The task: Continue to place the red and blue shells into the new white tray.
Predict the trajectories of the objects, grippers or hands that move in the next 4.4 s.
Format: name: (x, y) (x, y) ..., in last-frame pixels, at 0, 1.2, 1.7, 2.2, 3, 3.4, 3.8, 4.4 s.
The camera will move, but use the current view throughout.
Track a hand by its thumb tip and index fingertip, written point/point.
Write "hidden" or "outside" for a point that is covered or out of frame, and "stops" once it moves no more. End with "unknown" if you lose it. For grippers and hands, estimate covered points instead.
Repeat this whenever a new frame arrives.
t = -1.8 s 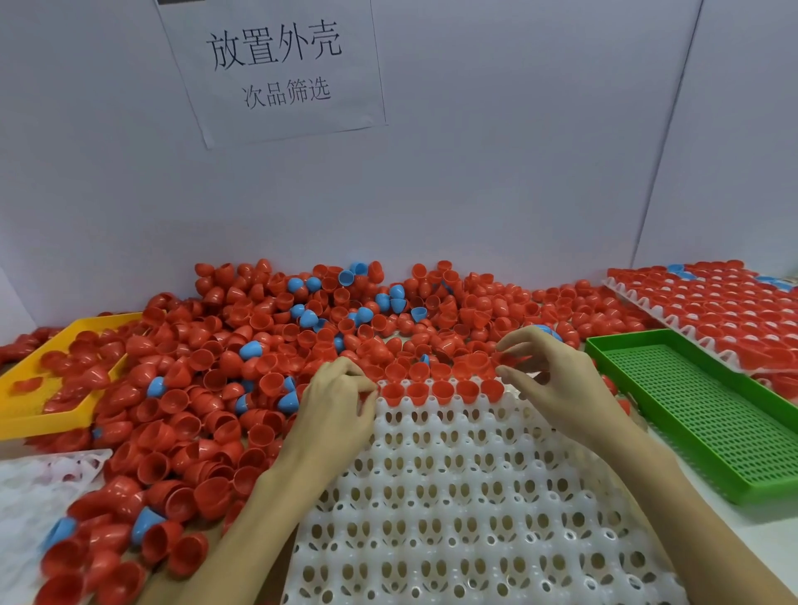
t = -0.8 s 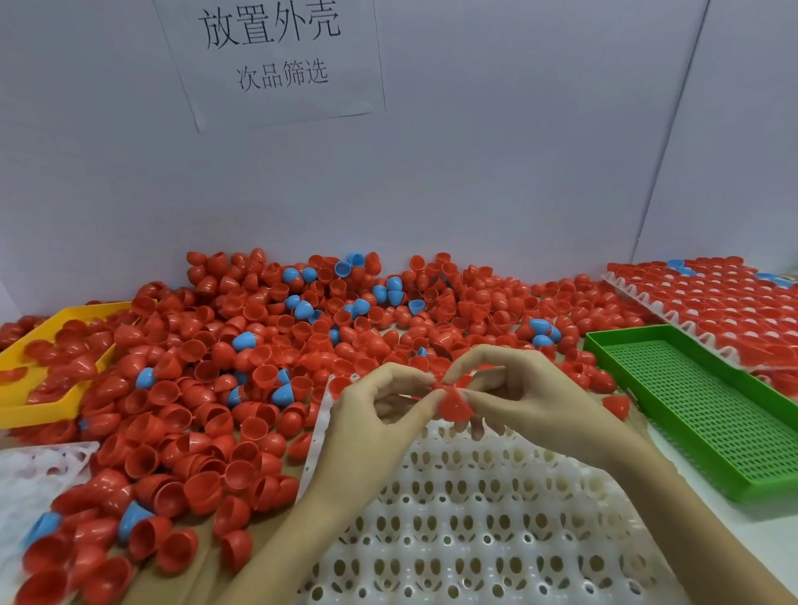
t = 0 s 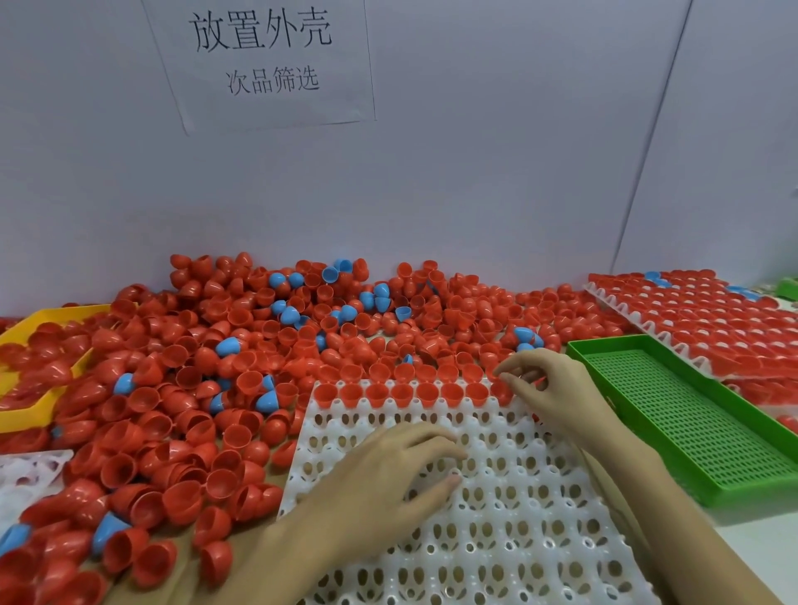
red hinged shell pair: hidden (430, 329) (440, 378) hidden hidden hidden hidden hidden
blue hinged shell pair: (344, 313) (344, 313) (344, 313) (344, 313) (350, 292) (401, 372) (417, 393) (501, 353)
left hand: (465, 472)/(475, 446) (427, 336)/(430, 319) (435, 364)/(439, 366) (326, 337)/(327, 329) (349, 303)/(353, 270) (397, 390)/(396, 341) (402, 389)/(398, 372) (467, 474)/(471, 423)
right hand: (505, 376)/(496, 374) (520, 352)/(505, 350) (457, 388)/(441, 352) (511, 350)/(494, 340) (507, 352)/(489, 343) (472, 362)/(455, 339) (443, 386)/(420, 368) (511, 362)/(504, 349)

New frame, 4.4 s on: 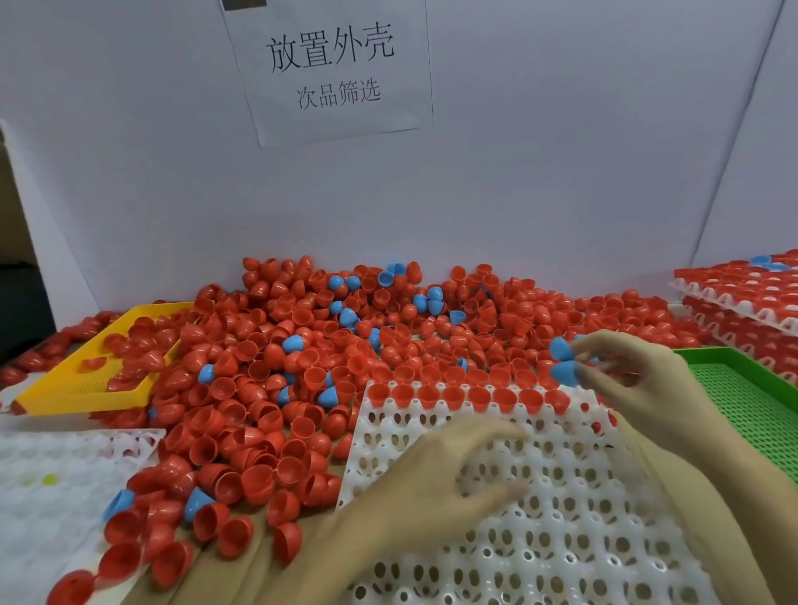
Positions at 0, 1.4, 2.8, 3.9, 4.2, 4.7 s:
blue hinged shell pair: (564, 362) hidden (577, 389) stops
red hinged shell pair: hidden (387, 323) (469, 433) (483, 398) (412, 414) (374, 420)
left hand: (530, 483)/(533, 432) (388, 332)/(393, 319) (450, 405)/(466, 415) (522, 479)/(476, 511) (532, 523)/(480, 537) (529, 521)/(478, 535)
right hand: (574, 371)/(567, 359) (563, 375)/(547, 370) (478, 428)/(474, 426) (494, 401)/(486, 395) (413, 406)/(409, 403) (397, 387)/(401, 395)

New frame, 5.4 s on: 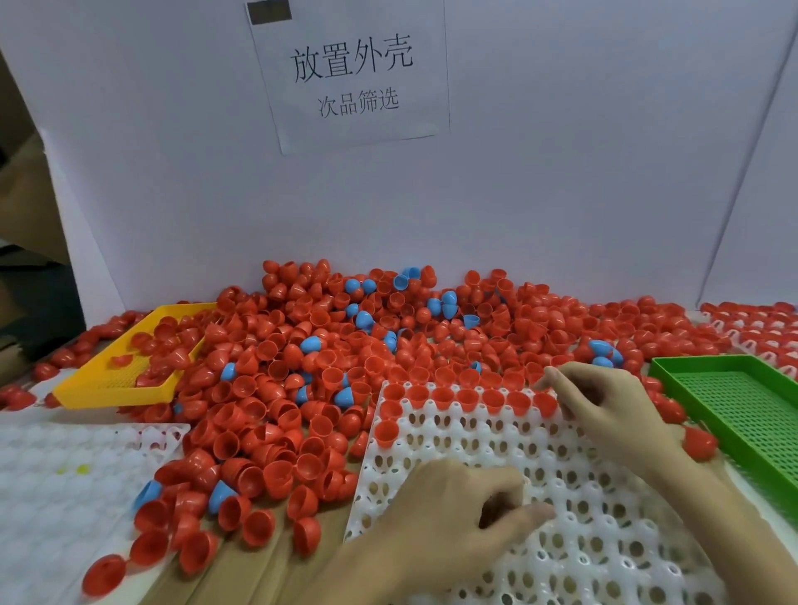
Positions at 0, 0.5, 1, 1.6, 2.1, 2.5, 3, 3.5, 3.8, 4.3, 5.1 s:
red hinged shell pair: hidden (338, 389) (444, 399) (486, 416) (496, 434) (468, 414) (425, 421) stops
left hand: (551, 501)/(501, 524) (343, 384)/(346, 384) (455, 418)/(425, 363) (490, 428)/(481, 397) (499, 429)/(476, 401) (564, 592)/(539, 551) (584, 588)/(556, 547) (566, 584)/(542, 550) (553, 588)/(534, 552) (398, 333)/(398, 331) (442, 347)/(444, 332)
right hand: (549, 372)/(537, 391) (556, 369)/(542, 389) (532, 391)/(507, 385) (521, 383)/(499, 403) (505, 428)/(499, 429) (471, 414)/(469, 415) (424, 407)/(420, 407) (558, 375)/(538, 386) (555, 379)/(541, 399) (555, 379)/(542, 406) (551, 379)/(541, 407)

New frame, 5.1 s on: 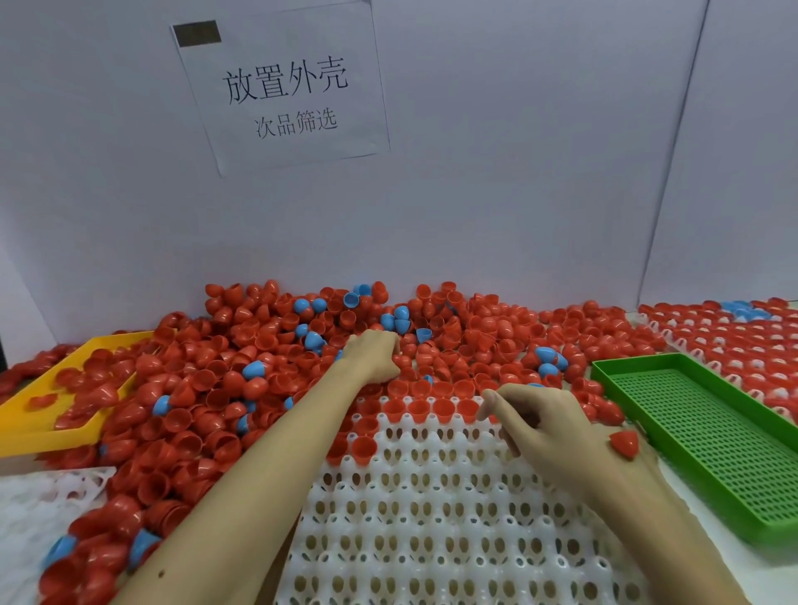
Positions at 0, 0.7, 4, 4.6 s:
red hinged shell pair: hidden (406, 330) (396, 442) (396, 442)
left hand: (393, 364)/(395, 348) (409, 331)/(408, 317) (274, 423)/(273, 408) (265, 418)/(280, 391)
right hand: (487, 392)/(479, 421) (487, 394)/(478, 422) (508, 362)/(498, 355) (484, 349)/(466, 347)

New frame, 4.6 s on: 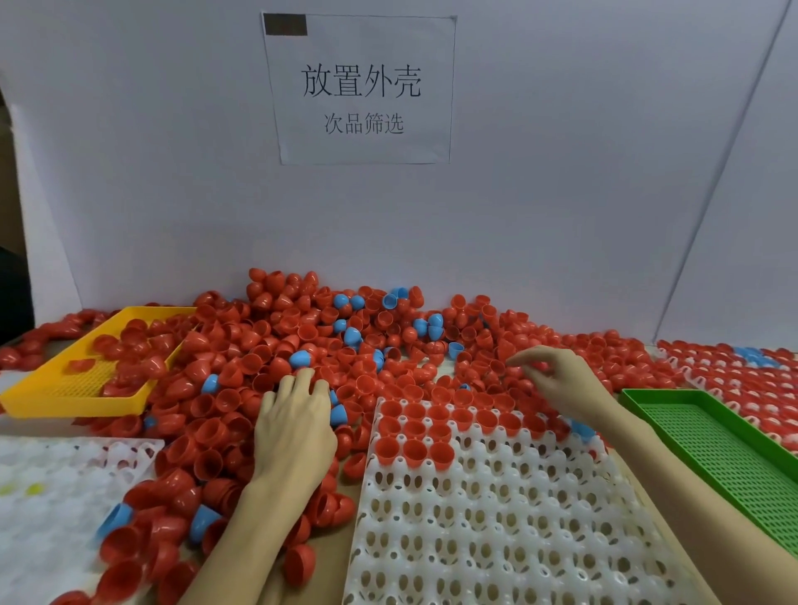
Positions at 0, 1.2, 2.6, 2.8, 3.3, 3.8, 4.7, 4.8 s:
red hinged shell pair: (514, 369) (465, 443) (471, 448) stops
red hinged shell pair: hidden hidden hidden hidden (497, 337) (510, 414) (446, 410) (457, 417)
left hand: (316, 409)/(329, 384) (403, 364)/(442, 399) (528, 369)/(506, 387) (517, 346)/(535, 332) (496, 351)/(509, 332) (507, 447)/(512, 417) (451, 413)/(460, 384) (457, 422)/(469, 393)
right hand: (526, 366)/(507, 361) (474, 438)/(458, 427) (573, 382)/(560, 378) (572, 384)/(560, 379) (586, 379)/(574, 375) (524, 410)/(514, 376) (542, 395)/(527, 369) (520, 413)/(503, 392)

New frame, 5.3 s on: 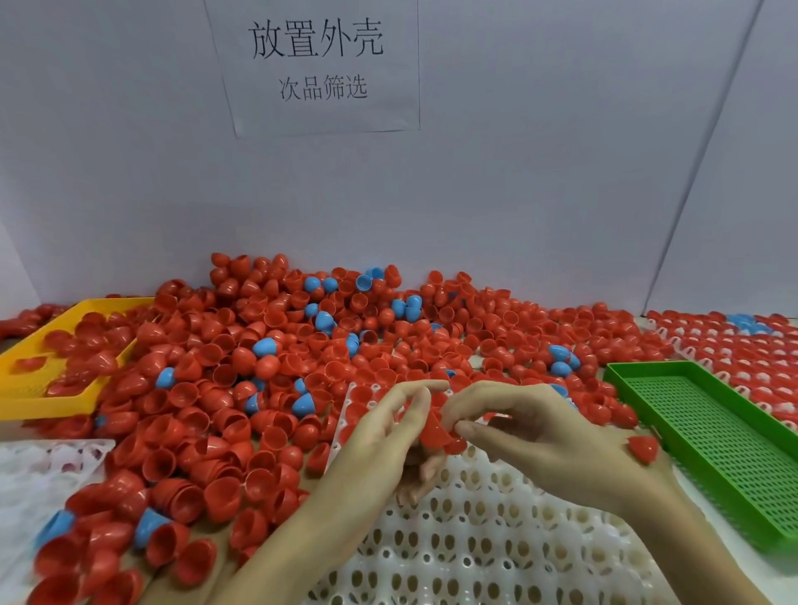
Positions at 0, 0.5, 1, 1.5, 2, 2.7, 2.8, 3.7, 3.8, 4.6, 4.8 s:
red hinged shell pair: (438, 427) (469, 434) (468, 437) (468, 437) hidden hidden hidden hidden hidden hidden hidden
red hinged shell pair: hidden hidden hidden hidden hidden (383, 325) (384, 325) (487, 382) (502, 383) (469, 437) (469, 435)
left hand: (428, 393)/(456, 387) (418, 412)/(434, 418) (480, 494)/(470, 470) (427, 365)/(429, 367) (397, 358)/(388, 364) (382, 330)/(388, 320) (391, 325)/(401, 318) (445, 439)/(462, 412) (454, 458)/(474, 432) (435, 427)/(443, 420) (407, 354)/(419, 355)
right hand: (458, 424)/(442, 426) (480, 425)/(459, 427) (513, 389)/(497, 387) (506, 394)/(493, 391) (517, 383)/(501, 381) (497, 431)/(437, 427) (500, 431)/(438, 429) (493, 397)/(495, 383) (489, 403)/(500, 388) (475, 418)/(469, 421) (485, 399)/(481, 408)

